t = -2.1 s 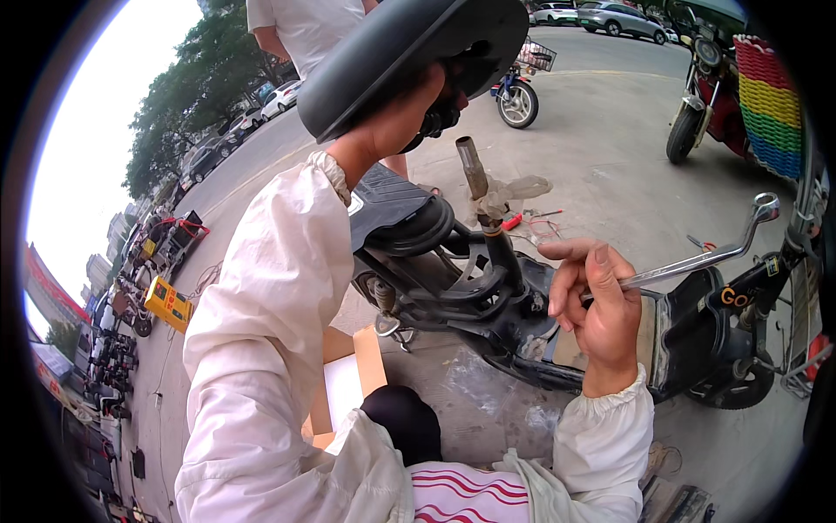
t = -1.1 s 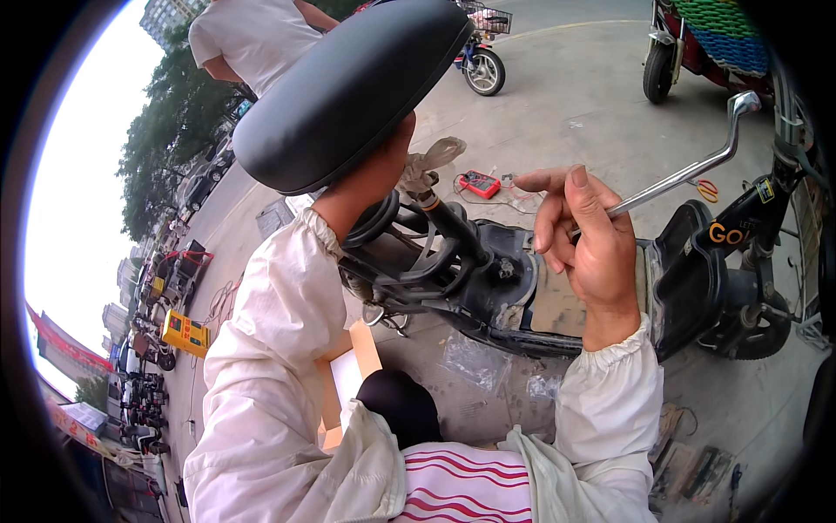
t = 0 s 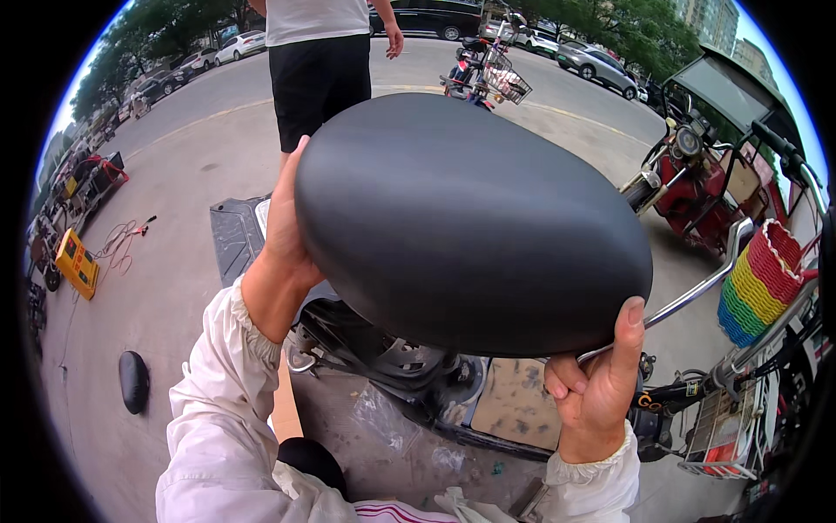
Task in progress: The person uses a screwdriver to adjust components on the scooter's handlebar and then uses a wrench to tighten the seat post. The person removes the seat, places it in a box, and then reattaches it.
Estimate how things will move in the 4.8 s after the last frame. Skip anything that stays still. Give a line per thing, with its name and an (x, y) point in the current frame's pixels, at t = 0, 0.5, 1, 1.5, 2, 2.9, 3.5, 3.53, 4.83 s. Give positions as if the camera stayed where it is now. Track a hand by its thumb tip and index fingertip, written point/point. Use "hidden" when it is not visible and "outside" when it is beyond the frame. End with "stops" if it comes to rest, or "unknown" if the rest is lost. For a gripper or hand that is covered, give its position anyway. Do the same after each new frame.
black padded scooter seat: (470, 225) (463, 241) (445, 288) (458, 282) (442, 278) (425, 204) (454, 217) (452, 218) (420, 211)
silver offset ring wrench: (679, 301) (649, 305) (675, 394) (649, 387) (627, 390) (513, 328) (534, 310) (530, 314) (541, 304)
left hand: (308, 140)/(360, 143) (325, 177)/(372, 208) (316, 212)/(364, 236) (323, 216)/(371, 239) (385, 359)/(388, 328) (414, 240)/(430, 244) (425, 233)/(456, 230) (424, 235)/(455, 231) (416, 227)/(449, 220)
right hand: (644, 297)/(576, 286) (629, 310)/(580, 329) (643, 385)/(593, 394) (612, 383)/(567, 389) (600, 394)/(575, 400) (544, 356)/(554, 359) (567, 332)/(583, 337) (560, 335)/(575, 340) (575, 319)/(605, 323)

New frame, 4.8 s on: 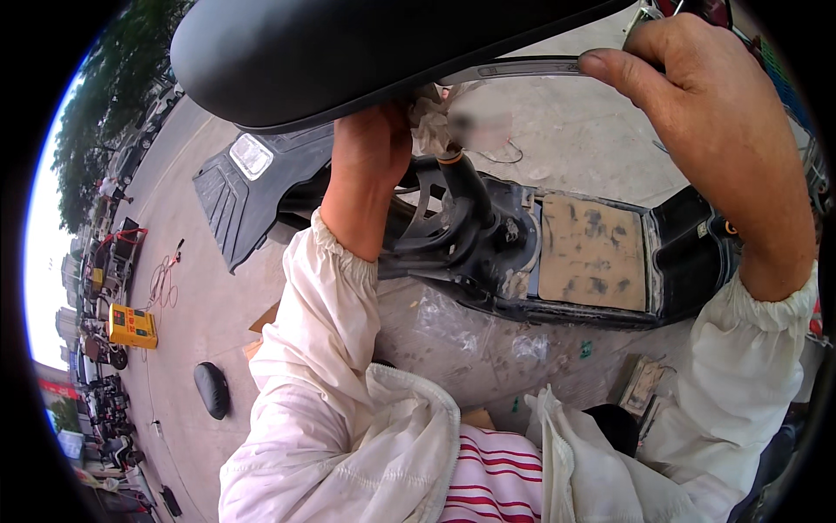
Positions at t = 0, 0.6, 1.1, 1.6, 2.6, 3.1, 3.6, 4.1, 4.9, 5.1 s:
black padded scooter seat: (366, 50) (362, 50) (377, 43) (372, 50) (412, 18) (414, 14) (404, 23) (397, 35) (342, 36) (346, 34)
silver offset ring wrench: (542, 65) (505, 157) (527, 97) (538, 69) (542, 117) (458, 221) (532, 101) (540, 70) (535, 117) (537, 109)
left hand: (365, 64)/(408, 49) (361, 73)/(411, 70) (366, 69)/(415, 59) (366, 73)/(419, 63) (385, 94)/(411, 77) (391, 97)/(411, 88) (378, 80)/(422, 83) (392, 104)/(412, 83) (357, 72)/(390, 63) (363, 72)/(398, 64)
right hand: (594, 62)/(646, 76) (537, 184)/(553, 204) (586, 100)/(637, 119) (586, 65)/(642, 91) (582, 126)/(618, 145) (487, 239)/(495, 247) (596, 112)/(646, 139) (600, 68)/(646, 88) (580, 143)/(606, 173) (590, 125)/(625, 151)

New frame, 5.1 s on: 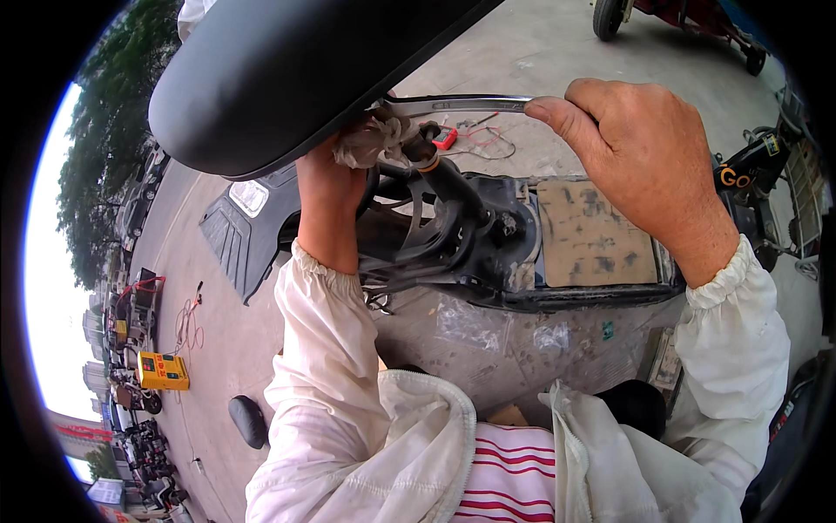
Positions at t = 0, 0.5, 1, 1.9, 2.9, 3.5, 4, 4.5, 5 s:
black padded scooter seat: (307, 72) (286, 86) (310, 82) (286, 73) (311, 76) (325, 72) (382, 50) (373, 40) (342, 71)
silver offset ring wrench: (490, 103) (475, 70) (453, 184) (455, 81) (488, 108) (447, 186) (503, 91) (438, 165) (411, 201)
left hand: (331, 103)/(362, 89) (326, 112)/(357, 96) (336, 102)/(353, 85) (304, 109)/(356, 84) (321, 108)/(355, 85) (326, 106)/(367, 87) (372, 125)/(380, 106) (372, 132)/(375, 116) (350, 104)/(384, 100)
right hand: (542, 106)/(590, 123) (534, 63)/(593, 65) (490, 203)/(508, 219) (537, 77)/(595, 80) (539, 114)/(585, 135) (477, 202)/(489, 217) (546, 82)/(609, 94) (445, 189)/(449, 209) (438, 224)/(449, 239)

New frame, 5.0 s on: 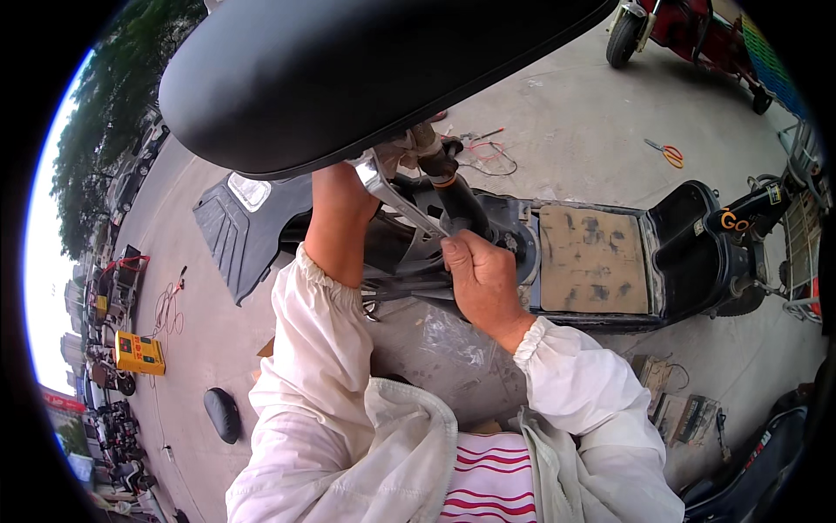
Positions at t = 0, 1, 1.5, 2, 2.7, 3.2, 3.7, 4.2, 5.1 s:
black padded scooter seat: (366, 72) (322, 90) (354, 83) (386, 93) (325, 94) (333, 68) (312, 80) (317, 79) (354, 3)
silver offset ring wrench: (415, 214) (423, 165) (494, 133) (500, 134) (509, 135) (485, 97) (443, 166) (491, 141) (395, 181)
left hand: (369, 108)/(405, 108) (378, 109)/(385, 89) (391, 122)/(401, 105) (446, 96)/(410, 71) (388, 118)/(399, 95) (376, 105)/(398, 72) (354, 104)/(360, 85) (373, 111)/(381, 88) (305, 117)/(338, 97)
right hand: (442, 241)/(450, 256) (448, 198)/(452, 220) (548, 144)/(584, 168) unknown

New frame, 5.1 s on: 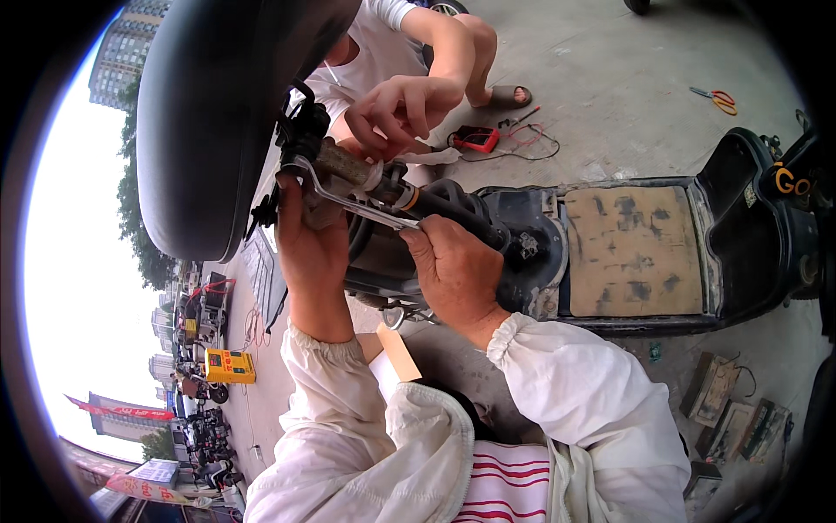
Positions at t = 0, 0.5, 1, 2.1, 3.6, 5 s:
black padded scooter seat: (222, 111) (226, 113) (226, 113) (226, 113) (241, 100) (236, 113)
silver offset ring wrench: (372, 212) (543, 93) (499, 102) (499, 105) (496, 128) (475, 148)
left hand: (274, 182)/(306, 148) (316, 263)/(302, 246) (327, 235)/(318, 220) (357, 239)/(356, 223) (335, 119)/(317, 99) (307, 103)/(298, 88)
right hand: (407, 230)/(425, 240) (558, 151)/(535, 179) (531, 166)/(524, 182) (531, 159)/(522, 185) (521, 180)/(531, 192) (511, 178)/(515, 189)

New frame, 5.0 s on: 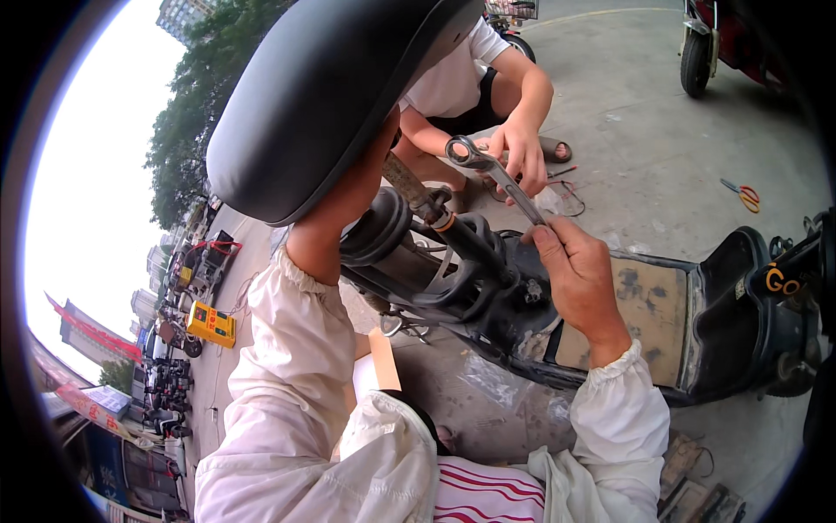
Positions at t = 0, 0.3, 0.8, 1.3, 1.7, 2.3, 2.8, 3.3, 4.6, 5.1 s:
black padded scooter seat: (327, 98) (335, 86) (331, 93) (329, 103) (330, 115) (312, 110) (317, 100) (323, 125) (320, 105) hidden
silver offset ring wrench: (516, 194) (449, 148) (438, 165) (454, 156) (467, 156) (462, 143) (431, 161) (441, 163) (472, 149) (459, 156)
left hand: (386, 110)/(381, 94) (372, 100)/(363, 78) (397, 93)/(398, 73) (393, 88)/(384, 65) (390, 92)/(381, 69) (381, 85)/(378, 66) (379, 85)/(379, 67) (378, 89)/(373, 69) (387, 88)/(380, 66) unknown
right hand: (539, 228)/(539, 238) (478, 172)/(481, 175) (455, 190)/(442, 178) (479, 183)/(475, 168) (492, 182)/(506, 207) (494, 162)/(516, 184) (438, 185)/(441, 194) (449, 190)/(445, 195) (496, 173)/(526, 197) (475, 183)/(497, 204)

